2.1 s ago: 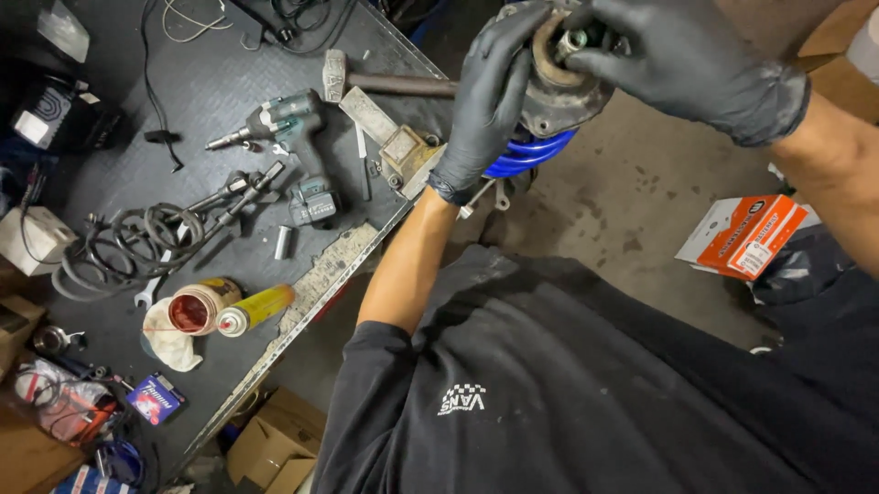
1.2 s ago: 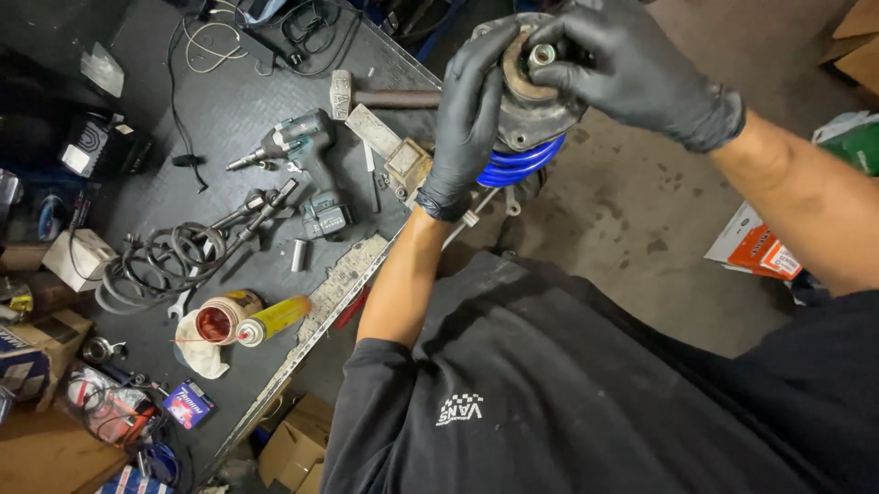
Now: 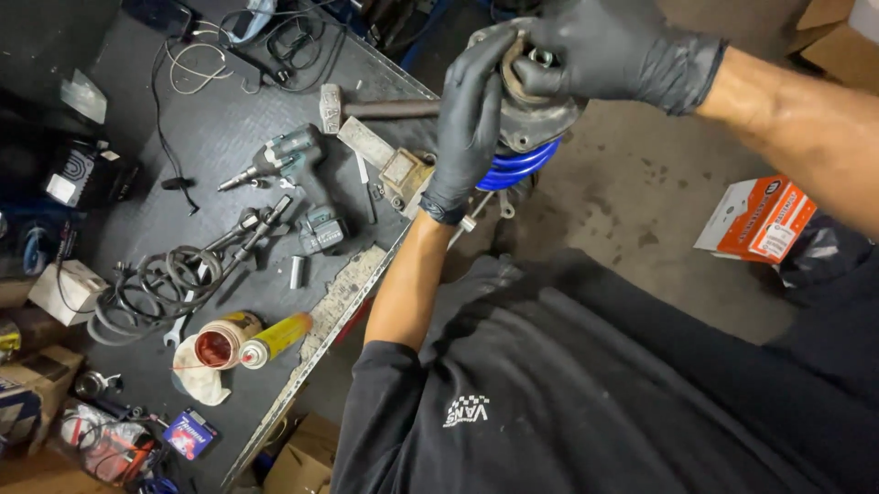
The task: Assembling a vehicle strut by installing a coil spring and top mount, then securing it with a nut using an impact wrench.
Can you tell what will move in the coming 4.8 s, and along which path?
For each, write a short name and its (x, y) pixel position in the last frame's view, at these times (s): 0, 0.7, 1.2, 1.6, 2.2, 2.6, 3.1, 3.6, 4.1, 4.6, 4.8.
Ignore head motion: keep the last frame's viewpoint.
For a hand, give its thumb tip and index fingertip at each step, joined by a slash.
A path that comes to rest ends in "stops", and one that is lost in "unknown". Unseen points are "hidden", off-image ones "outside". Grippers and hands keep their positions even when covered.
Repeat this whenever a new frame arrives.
silver strut nut: (541, 58) (555, 59) (554, 48) (554, 38) (558, 42) (556, 40) stops
left hand: (495, 79)/(509, 40) (533, 68)/(540, 24) (562, 56)/(547, 29) (575, 28)/(553, 34) (568, 47)/(549, 14) (578, 36)/(539, 17) (575, 39)/(538, 10) (562, 44)/(506, 6) (564, 34)/(532, 6) (570, 29)/(527, 12) (560, 32)/(545, 8)
right hand: (515, 70)/(544, 51) (584, 73)/(555, 9) (575, 60)/(535, 15) (583, 54)/(540, 15) (582, 42)/(550, 17) (586, 36)/(544, 9) (578, 29)/(542, 5) (585, 21)/(542, 3) (589, 15)/(542, 3) (585, 12)/outside (593, 2)/outside

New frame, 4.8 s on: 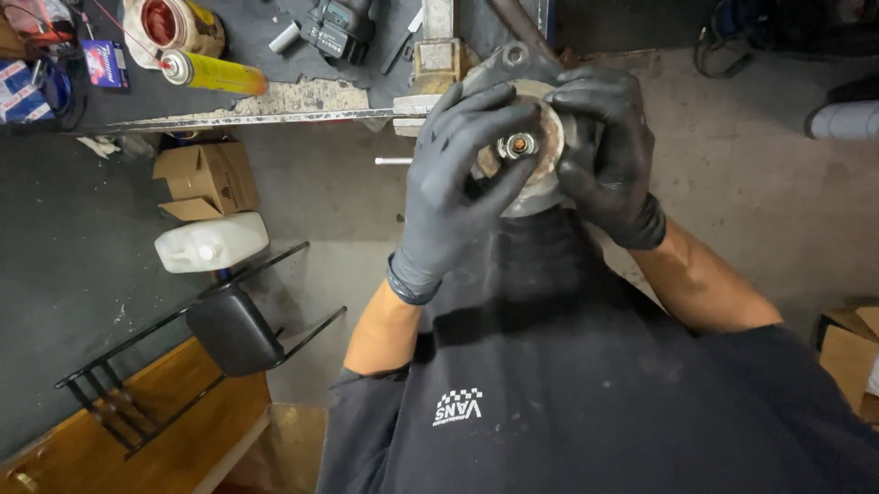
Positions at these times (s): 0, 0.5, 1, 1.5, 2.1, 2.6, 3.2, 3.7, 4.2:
left hand: (534, 147)/(532, 118) (549, 151)/(514, 108) (545, 146)/(505, 136) (533, 159)/(538, 105) (552, 147)/(504, 140) (534, 162)/(543, 98) (529, 160)/(520, 92) (531, 158)/(508, 83) (549, 153)/(492, 72)
right hand: (566, 162)/(560, 100) (564, 161)/(562, 101) (560, 155)/(561, 107) (554, 155)/(565, 88) (552, 155)/(563, 92) (555, 148)/(560, 91) (558, 139)/(564, 93) (556, 150)/(565, 99) (559, 156)/(566, 99)

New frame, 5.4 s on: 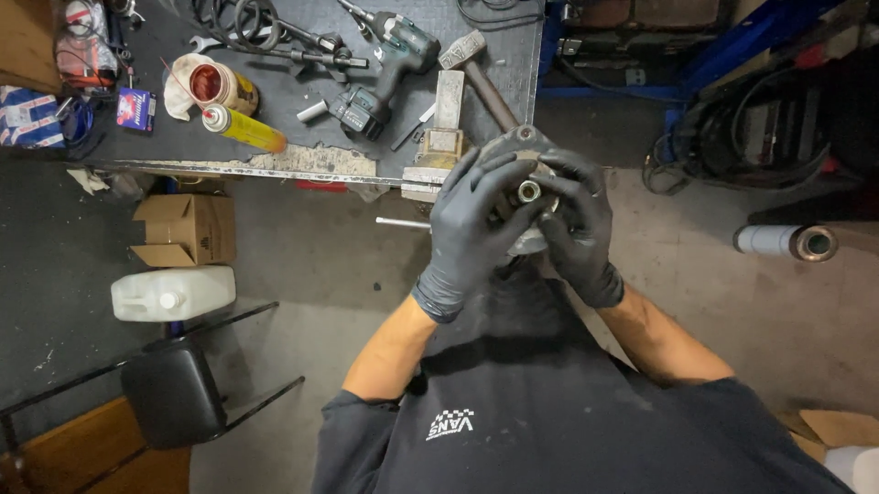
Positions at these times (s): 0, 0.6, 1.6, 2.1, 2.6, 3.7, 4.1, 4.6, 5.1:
cordless impact wrench: (393, 63) (393, 63) (393, 63) (404, 83) (427, 95) (454, 94) (449, 68) (478, 89) (478, 89)
stained white rag: (179, 89) (179, 89) (179, 89) (179, 89) (179, 89) (179, 89) (201, 74) (124, 30) (212, 76)
spring compressor rod: (309, 58) (309, 58) (309, 58) (309, 58) (298, 51) (283, 85) stops
left hand: (545, 195)/(526, 160) (545, 198)/(521, 183) (275, 204)/(263, 171) (232, 184)/(239, 162) (323, 96)/(316, 73) (168, 52)/(166, 17) (196, 83)/(173, 62) (100, 49)/(72, 27) (176, 102)/(167, 79)
right hand: (540, 205)/(536, 174) (547, 200)/(537, 176) (310, 170)/(309, 151) (388, 69)/(404, 76) (356, 65)/(380, 80) (373, 62)/(393, 60) (307, 19)/(311, 0) outside (44, 48)/(47, 35)

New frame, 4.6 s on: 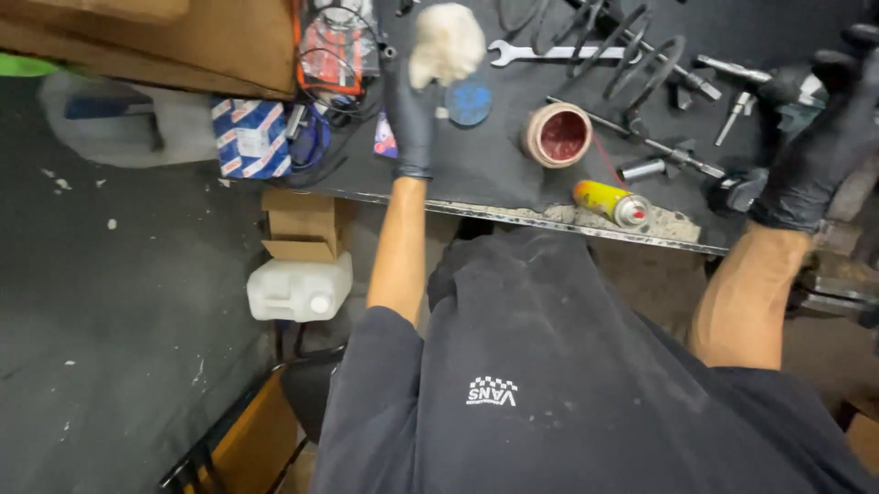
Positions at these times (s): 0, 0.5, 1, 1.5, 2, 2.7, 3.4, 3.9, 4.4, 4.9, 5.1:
stained white rag: (446, 44) (508, 98) (510, 93) (510, 93) (510, 93) (510, 93) hidden hidden hidden hidden hidden
wooden drawer of metal parts: hidden hidden (391, 172) (391, 172) (391, 172) (381, 169) (368, 196) (367, 206) (358, 208) (352, 213) (352, 213)
left hand: (432, 82)/(409, 51) (502, 151)/(484, 114) (447, 217)/(441, 209) (400, 271)/(390, 255) (315, 231)/(301, 213) (309, 193)/(304, 183) (313, 243)/(307, 242) (321, 250)/(311, 243) (322, 252)/(310, 243) (325, 255)/(314, 248) (333, 259)/(321, 255)
right hand: (871, 59)/(848, 41) (537, 161)/(537, 139) (475, 242)/(474, 207) (414, 313)/(426, 295) (377, 242)/(391, 223) (389, 215)/(399, 194) (386, 258)/(395, 244) (386, 259)/(396, 243) (387, 257)/(390, 248) (388, 225)/(391, 221) (382, 227)/(388, 222)

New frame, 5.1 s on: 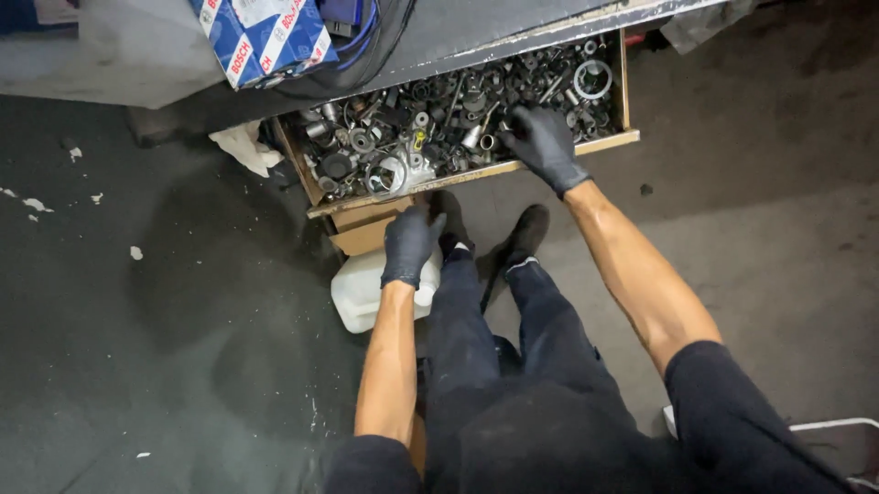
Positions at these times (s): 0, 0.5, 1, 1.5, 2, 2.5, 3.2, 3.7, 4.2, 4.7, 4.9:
left hand: (446, 213)/(426, 215) (495, 181)/(495, 158) (524, 181)/(500, 151) (576, 163)/(576, 138) (523, 156)/(487, 130) (560, 167)/(525, 146) (498, 130)/(462, 119) (579, 146)/(541, 119) (461, 153)/(447, 122) (415, 136)/(407, 119) (419, 137)/(411, 124)
right hand: (503, 138)/(511, 126) (538, 132)/(540, 127) (572, 94)/(576, 91) (560, 100)/(553, 91) (588, 107)/(581, 98) (482, 132)/(474, 112) (547, 122)/(547, 110) (588, 88)/(583, 82) (544, 102)/(553, 96) (536, 111)/(543, 96) (517, 94)/(516, 82)

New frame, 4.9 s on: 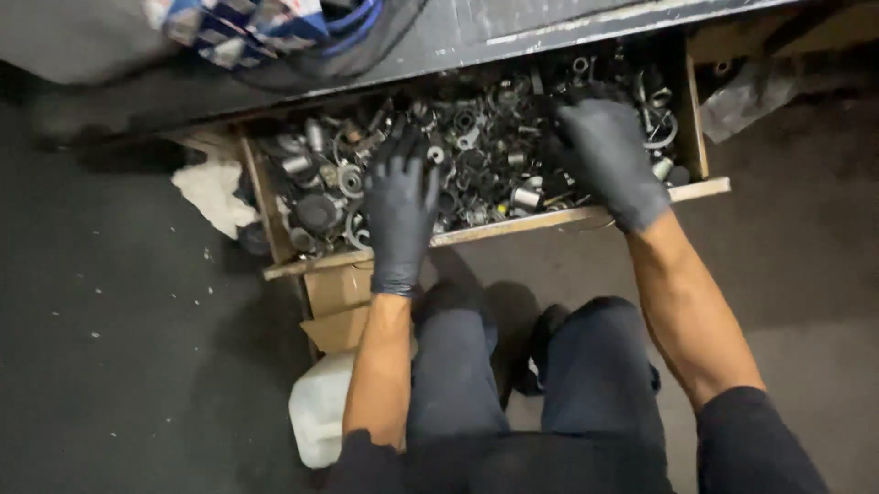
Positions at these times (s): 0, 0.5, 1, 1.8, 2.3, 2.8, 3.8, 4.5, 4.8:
left hand: (430, 183)/(420, 167) (432, 180)/(425, 178) (434, 178)/(427, 179) (443, 179)/(433, 168) (470, 180)/(455, 164) (544, 143)/(500, 99) (614, 156)/(618, 117) unknown
right hand: (558, 136)/(557, 121) (546, 104)/(551, 105) (620, 100)/(617, 72) (630, 118)/(630, 103) (611, 99)/(610, 96) (536, 114)/(550, 93) (620, 133)/(601, 150) unknown

